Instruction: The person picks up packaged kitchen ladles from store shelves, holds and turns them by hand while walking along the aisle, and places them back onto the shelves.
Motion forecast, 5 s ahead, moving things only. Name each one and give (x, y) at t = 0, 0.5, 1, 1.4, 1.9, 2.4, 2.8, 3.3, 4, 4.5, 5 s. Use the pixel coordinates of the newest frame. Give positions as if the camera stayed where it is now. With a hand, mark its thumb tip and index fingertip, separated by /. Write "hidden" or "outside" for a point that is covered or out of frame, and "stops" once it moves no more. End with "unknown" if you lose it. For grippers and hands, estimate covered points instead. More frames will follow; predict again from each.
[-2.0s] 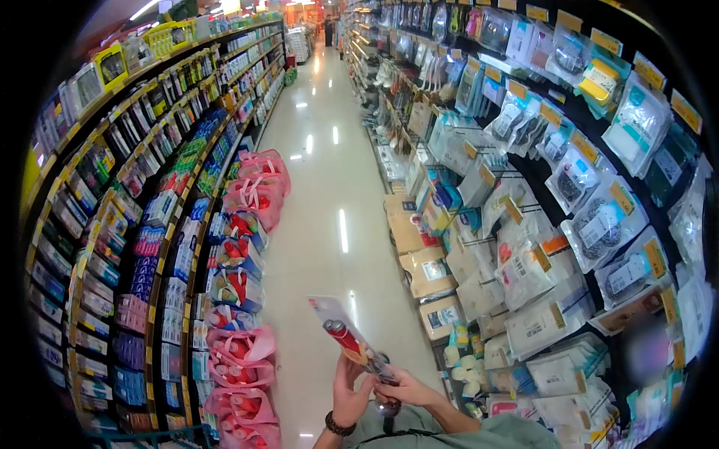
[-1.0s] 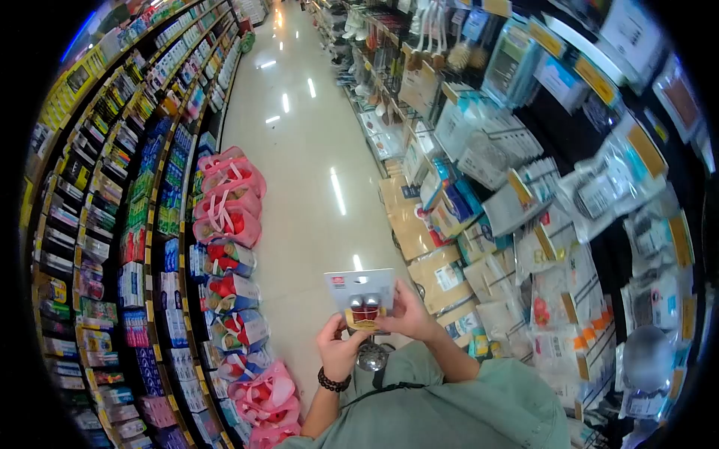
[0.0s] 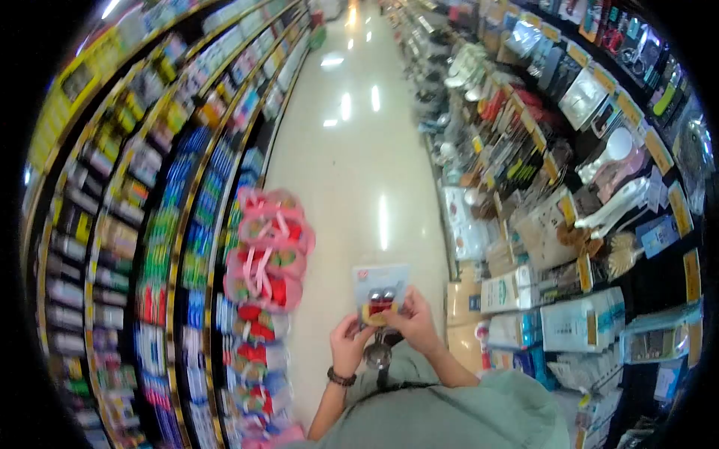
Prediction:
packaged steel ladles with red handles: (381, 312) (401, 132) (408, 74) (412, 48) (428, 42) (442, 38) (445, 36) hidden hidden hidden hidden
left hand: (374, 328)/(368, 318) (387, 152)/(377, 137) (415, 68)/(403, 54) (417, 46)/(414, 35) (433, 41)/(433, 35) (445, 37)/(444, 31) (447, 36)/(447, 30) (458, 40)/(459, 34) (393, 67)/(384, 71) (383, 76)/(378, 77) (385, 100)/(388, 99)
right hand: (382, 310)/(399, 303) (401, 132)/(409, 133) (407, 88)/(411, 87) (413, 55)/(418, 56) (429, 47)/(431, 48) (442, 43)/(444, 44) (447, 39)/(448, 40) (437, 46)/(439, 46) (413, 66)/(413, 68) (376, 88)/(375, 89) (343, 117)/(341, 117)

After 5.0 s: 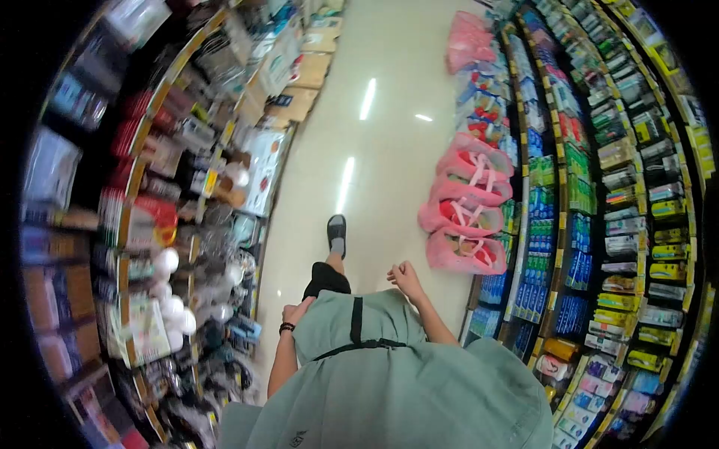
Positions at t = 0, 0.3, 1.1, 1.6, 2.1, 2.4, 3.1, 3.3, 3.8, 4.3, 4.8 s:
left hand: (312, 298)/(302, 313) (304, 227)/(294, 246) (322, 124)/(315, 133) (343, 62)/(338, 70) (351, 17)/(345, 32) (353, 8)/(347, 22) outside outside outside outside outside
right hand: (394, 265)/(397, 270) (424, 226)/(418, 236) (436, 158)/(429, 167) (414, 64)/(409, 72) (427, 51)/(426, 60) (440, 27)/(434, 34) (447, 19)/(443, 20) (444, 7)/(441, 8) outside outside outside

